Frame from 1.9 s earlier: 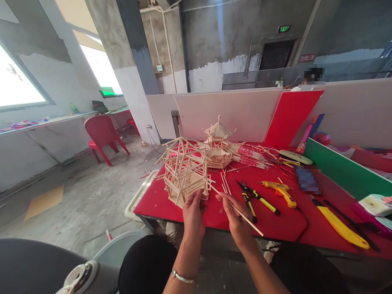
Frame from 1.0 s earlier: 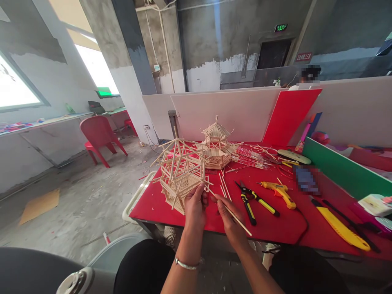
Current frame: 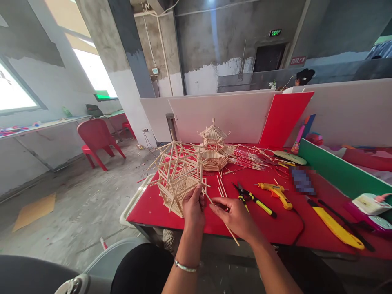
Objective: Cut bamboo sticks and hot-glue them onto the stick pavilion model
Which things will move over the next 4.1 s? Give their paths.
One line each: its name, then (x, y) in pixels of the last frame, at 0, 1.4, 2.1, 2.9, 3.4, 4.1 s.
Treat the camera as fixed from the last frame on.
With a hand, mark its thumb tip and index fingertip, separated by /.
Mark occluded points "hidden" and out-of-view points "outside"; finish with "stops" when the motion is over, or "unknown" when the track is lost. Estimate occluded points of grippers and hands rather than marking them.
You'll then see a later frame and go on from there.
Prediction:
thin bamboo stick: (221, 217) (220, 216) (220, 216) (218, 212) (203, 195) (201, 195)
left hand: (203, 185)/(202, 188) (197, 192)/(194, 196) (195, 187)/(195, 194) (203, 196)/(201, 198) (195, 199)/(195, 201) (187, 201)/(188, 202)
right hand: (211, 205)/(206, 200) (210, 203)/(205, 202) (209, 203)/(206, 203) (211, 203)/(207, 201) (226, 195)/(228, 191) (206, 194)/(204, 196)

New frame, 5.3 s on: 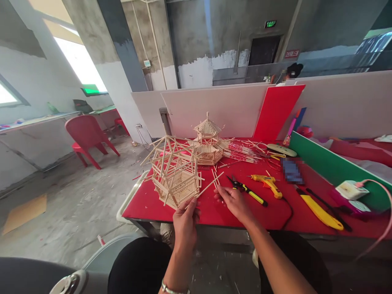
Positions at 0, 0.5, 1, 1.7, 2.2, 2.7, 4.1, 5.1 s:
thin bamboo stick: (204, 190) (208, 191) (204, 191) (195, 188) (196, 186) stops
left hand: (198, 199)/(197, 200) (201, 197)/(199, 200) (194, 200)/(190, 197) (180, 196)/(182, 196) (180, 196)/(181, 197) (179, 196)/(180, 197) (179, 196)/(180, 198) (196, 182)/(198, 186)
right hand: (219, 187)/(216, 193) (239, 199)/(246, 188) (206, 187)/(206, 192) (197, 185)/(196, 191) (197, 184)/(196, 190) (196, 184)/(195, 190) (196, 184)/(195, 190) (196, 183)/(197, 192)

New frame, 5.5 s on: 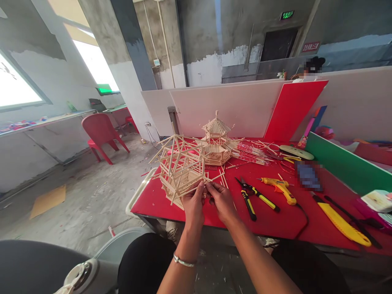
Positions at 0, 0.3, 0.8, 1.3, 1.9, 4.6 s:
thin bamboo stick: (203, 185) (203, 185) (210, 193) (226, 206) (229, 207) (239, 196)
left hand: (204, 182)/(204, 182) (205, 183)/(204, 181) (214, 212)/(214, 226) (226, 211)/(232, 204) (229, 212)/(234, 206) (242, 194)/(242, 205)
right hand: (206, 183)/(205, 189) (206, 183)/(205, 188) (213, 192)/(210, 198) (228, 208)/(224, 218) (233, 211)/(227, 219) unknown

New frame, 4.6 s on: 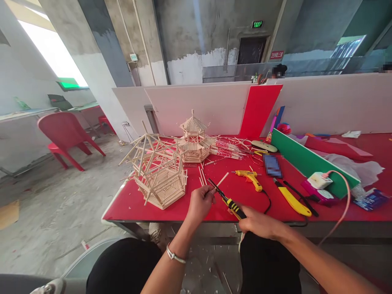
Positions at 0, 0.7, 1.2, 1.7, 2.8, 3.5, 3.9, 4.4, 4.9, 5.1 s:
thin bamboo stick: (212, 190) (194, 198) (175, 197) (168, 190) (165, 189) (190, 218) (203, 201) (227, 195) (206, 210) (194, 222)
yellow utility knife: (293, 201) (293, 201) (293, 201) (293, 201) (293, 201) (293, 201) (293, 201) (289, 191) (271, 203) (220, 220)
left hand: (214, 188)/(214, 199) (197, 196)/(206, 192) (176, 205)/(184, 203) (162, 197)/(167, 198) (159, 194)/(165, 198) (187, 204)/(194, 206) (212, 197)/(211, 197) (235, 192)/(232, 192) (213, 204)/(214, 203) (203, 214)/(205, 217)

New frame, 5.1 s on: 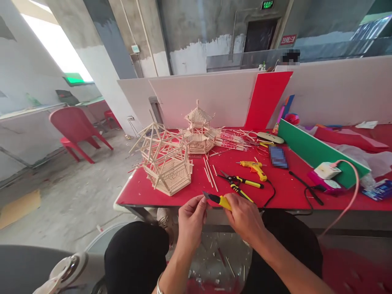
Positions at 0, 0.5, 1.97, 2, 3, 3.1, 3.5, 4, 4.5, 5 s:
thin bamboo stick: (200, 204) (193, 213) (194, 200) (194, 200) (192, 198) (191, 198) (186, 197) (174, 181) (173, 177) (173, 175)
yellow utility knife: (224, 203) (220, 203) (236, 169) (235, 169) (204, 177) stops
left hand: (208, 197)/(211, 201) (204, 207)/(205, 218) (198, 197)/(196, 198) (198, 197)/(195, 198) (195, 192)/(196, 192) (194, 192)/(194, 191) (189, 189)/(185, 192) (171, 186)/(171, 184) (169, 181)/(170, 183) (168, 180)/(169, 183)
right hand: (227, 203)/(226, 204) (223, 199)/(223, 200) (229, 171)/(235, 169) (228, 170)/(234, 168) (194, 185)/(194, 187) (195, 188)/(195, 191) (193, 188)/(194, 194) (182, 171)/(183, 174) stops

